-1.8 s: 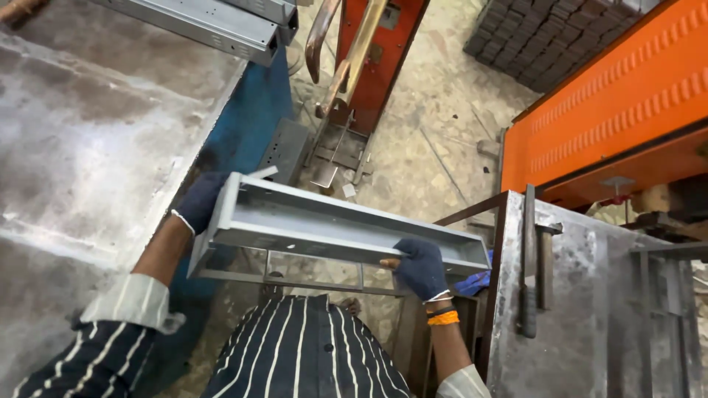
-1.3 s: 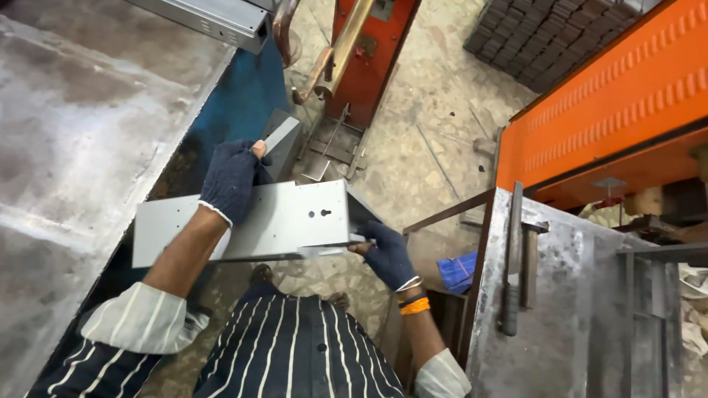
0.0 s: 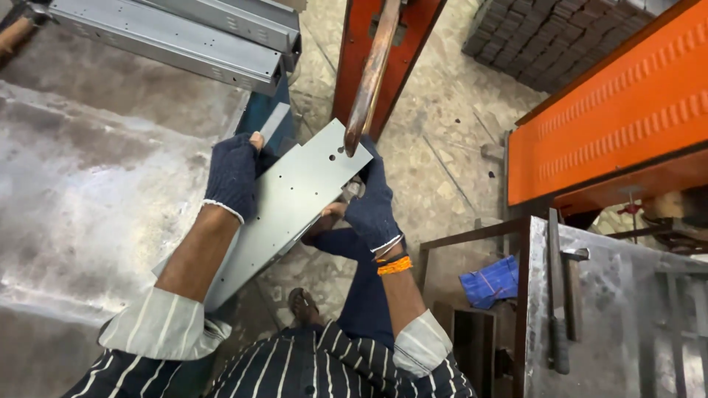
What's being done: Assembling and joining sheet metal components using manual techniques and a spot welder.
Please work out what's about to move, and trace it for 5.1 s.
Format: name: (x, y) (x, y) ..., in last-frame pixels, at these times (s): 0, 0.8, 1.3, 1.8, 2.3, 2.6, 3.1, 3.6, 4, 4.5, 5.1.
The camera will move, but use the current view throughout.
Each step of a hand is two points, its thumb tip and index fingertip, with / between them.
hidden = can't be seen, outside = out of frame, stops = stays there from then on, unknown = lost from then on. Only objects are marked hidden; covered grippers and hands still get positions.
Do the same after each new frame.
grey sheet metal frame: (277, 216) (292, 237) (301, 238) (302, 233) (301, 234) (301, 234) (303, 230) (298, 232) (302, 256) (340, 288) (447, 301)
small flat metal strip: (272, 122) (304, 181) (394, 220) (385, 175) (377, 156) hidden hidden hidden hidden hidden (539, 296)
left hand: (259, 135)/(266, 150) (282, 184)/(291, 193) (311, 188)/(306, 162) (326, 181)/(317, 151) (331, 181)/(319, 152) (331, 183)/(317, 156) (333, 175)/(322, 148) (325, 169)/(319, 149) (326, 194)/(325, 181) (369, 234)/(364, 218) (482, 252)/(474, 243)
right hand: (320, 207)/(363, 142) (335, 215)/(380, 173) (391, 219)/(391, 213) (400, 197)/(397, 178) (385, 166)/(377, 157) (379, 159)/(369, 150) (377, 163)/(370, 145) (371, 175)/(368, 155) (381, 202)/(377, 182) (421, 254)/(421, 234) (535, 291)/(539, 271)

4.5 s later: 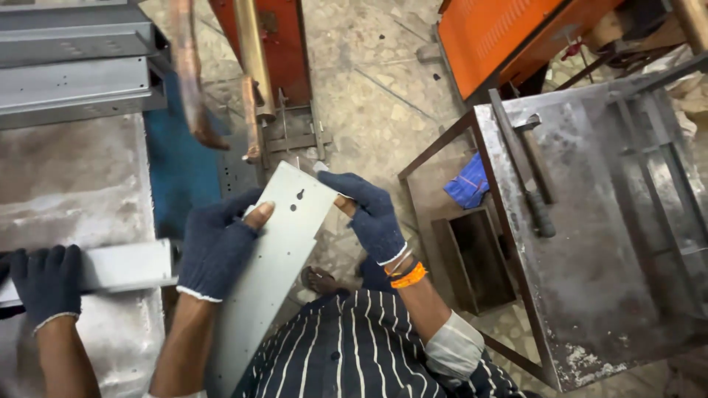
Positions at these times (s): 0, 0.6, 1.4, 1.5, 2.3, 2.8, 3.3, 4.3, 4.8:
grey sheet metal frame: (265, 271) (379, 229) (428, 236) (437, 235) (429, 207) (426, 202) (433, 205) (399, 214) (342, 249)
small flat metal strip: hidden (461, 182) (472, 171) hidden hidden hidden hidden (377, 127) (307, 171)
hammer with wooden handle: (537, 158) (537, 158) (537, 158) (537, 158) (546, 158) (500, 205) (495, 209) (521, 170) (529, 156)
left hand: (266, 206)/(261, 192) (391, 167)/(384, 161) (468, 181)/(452, 137) (466, 175)/(469, 143) (433, 128)/(427, 136) (428, 122)/(424, 138) (433, 122)/(415, 148) (395, 134)/(391, 148) (328, 178)/(326, 195)
right hand: (332, 199)/(323, 180) (454, 179)/(453, 158) (499, 152)/(503, 145) (480, 156)/(484, 153) (551, 171)/(537, 182) (516, 177)/(499, 180) (519, 170)/(501, 172) (513, 158)/(521, 152) (472, 170)/(482, 140)

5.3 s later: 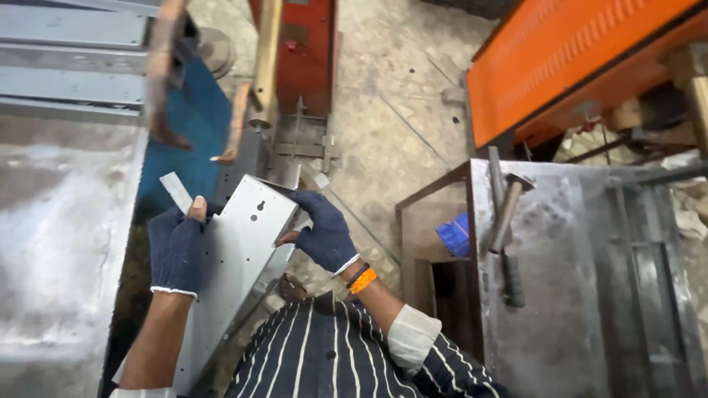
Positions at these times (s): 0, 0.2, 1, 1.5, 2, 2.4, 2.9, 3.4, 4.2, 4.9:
grey sheet metal frame: (227, 279) (203, 274) (178, 199) (163, 206) (170, 233) (164, 243) (184, 238) (179, 236) (181, 231) (175, 233)
small flat metal strip: (177, 192) (139, 189) (114, 96) (130, 130) (175, 197) (175, 207) (262, 160) (262, 150) hidden hidden
left hand: (200, 199)/(204, 229) (164, 196)/(172, 228) (140, 105)/(158, 122) (148, 136)/(175, 143) (184, 204)/(192, 191) (186, 211)/(198, 175) (190, 175)/(175, 130) (189, 170)/(180, 132) (193, 170)/(178, 131) (178, 168)/(178, 133)
right hand: (277, 243)/(291, 196) (249, 236)/(263, 185) (235, 156)/(246, 115) (230, 164)/(249, 121) (154, 211)/(171, 190) (179, 214)/(184, 206) (274, 176)/(269, 159) (280, 164)/(266, 145) (252, 132)/(241, 128) (255, 155)/(250, 138)

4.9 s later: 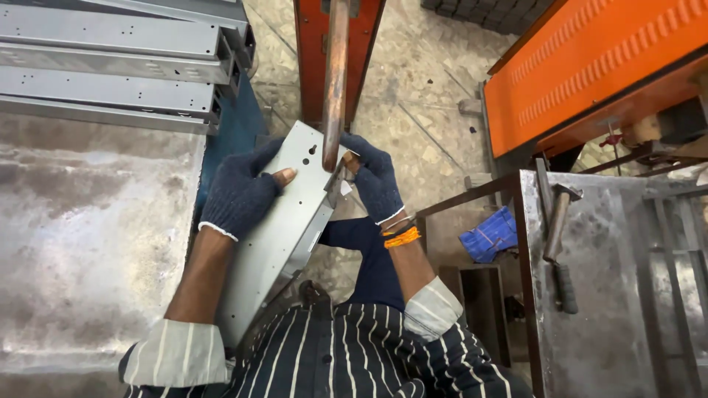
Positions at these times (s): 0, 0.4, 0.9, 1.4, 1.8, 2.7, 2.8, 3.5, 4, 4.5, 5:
grey sheet metal frame: (277, 232) (275, 232) (279, 229) (279, 230) (283, 232) (282, 231) (279, 231) (281, 231) (290, 218) (282, 210) (252, 196)
left hand: (292, 170)/(287, 137) (289, 169)/(284, 142) (289, 170)/(284, 146) (293, 172)/(287, 146) (293, 172)/(286, 148) (296, 171)/(288, 147) (294, 171)/(289, 145) (296, 171)/(291, 148) (297, 162)/(294, 138) (305, 149)/(294, 129) (306, 139)/(279, 116)
right hand: (346, 158)/(339, 141) (345, 157)/(339, 143) (344, 156)/(338, 145) (345, 158)/(340, 145) (331, 178)/(345, 144) (324, 179)/(344, 144) (323, 184)/(346, 144) (326, 185)/(347, 147) (329, 177)/(354, 136) (336, 187)/(358, 133) (332, 206)/(355, 153)

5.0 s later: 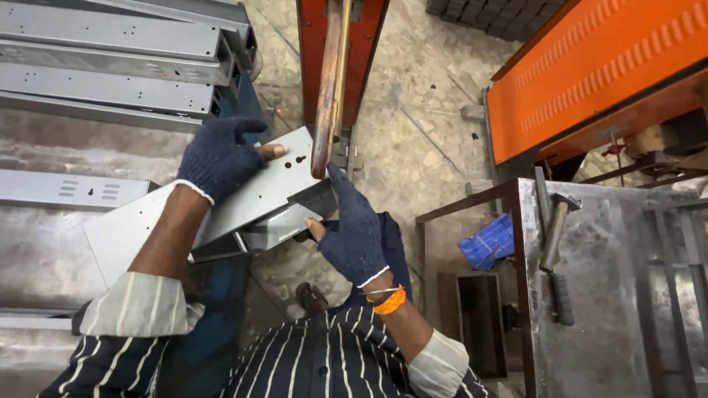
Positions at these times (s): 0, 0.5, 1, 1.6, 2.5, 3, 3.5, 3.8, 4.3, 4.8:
grey sheet metal frame: (227, 210) (231, 216) (248, 300) (368, 319) (436, 308) (569, 373) outside outside outside outside
small flat metal strip: hidden hidden hidden hidden (568, 313) (573, 152) (557, 207) (585, 232) (610, 250) (600, 248)
left hand: (284, 153)/(260, 128) (272, 141)/(256, 156) (293, 212)/(282, 222) (439, 268)/(416, 268) (565, 330)/(536, 323) (572, 170)/(571, 172) (579, 205)/(565, 204) (607, 242)/(589, 242) (631, 258)/(617, 257) (623, 255)/(607, 255)
right hand: (310, 221)/(334, 168) (320, 218)/(333, 168) (363, 251)/(359, 234) (472, 335)/(473, 321) outside/(507, 386) (562, 351)/(582, 380) outside outside outside outside

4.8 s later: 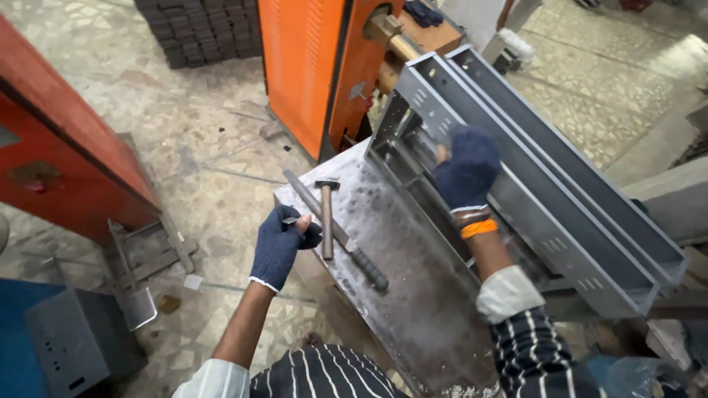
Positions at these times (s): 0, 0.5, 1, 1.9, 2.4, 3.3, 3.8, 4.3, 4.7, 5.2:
grey sheet metal frame: (498, 205) (225, 255) stops
grey sheet metal frame: hidden hidden hidden outside outside outside (92, 388) (126, 380) outside outside
small flat metal strip: (291, 221) (207, 275) (135, 321) outside hidden hidden (95, 392) outside outside outside
hammer with wooden handle: (327, 218) (326, 207) (302, 212) stops
left hand: (308, 215)/(304, 221) (219, 260)/(223, 271) (145, 306)/(150, 317) outside outside (126, 359)/(116, 361) (102, 377)/(117, 382) (98, 385)/(131, 381) outside outside
right hand: (435, 153)/(448, 135) (329, 224)/(333, 204) (288, 265)/(291, 248) outside outside (138, 332)/(125, 324) (104, 328)/(99, 314) (122, 341)/(117, 331) (104, 373)/(99, 361) outside/(52, 384)

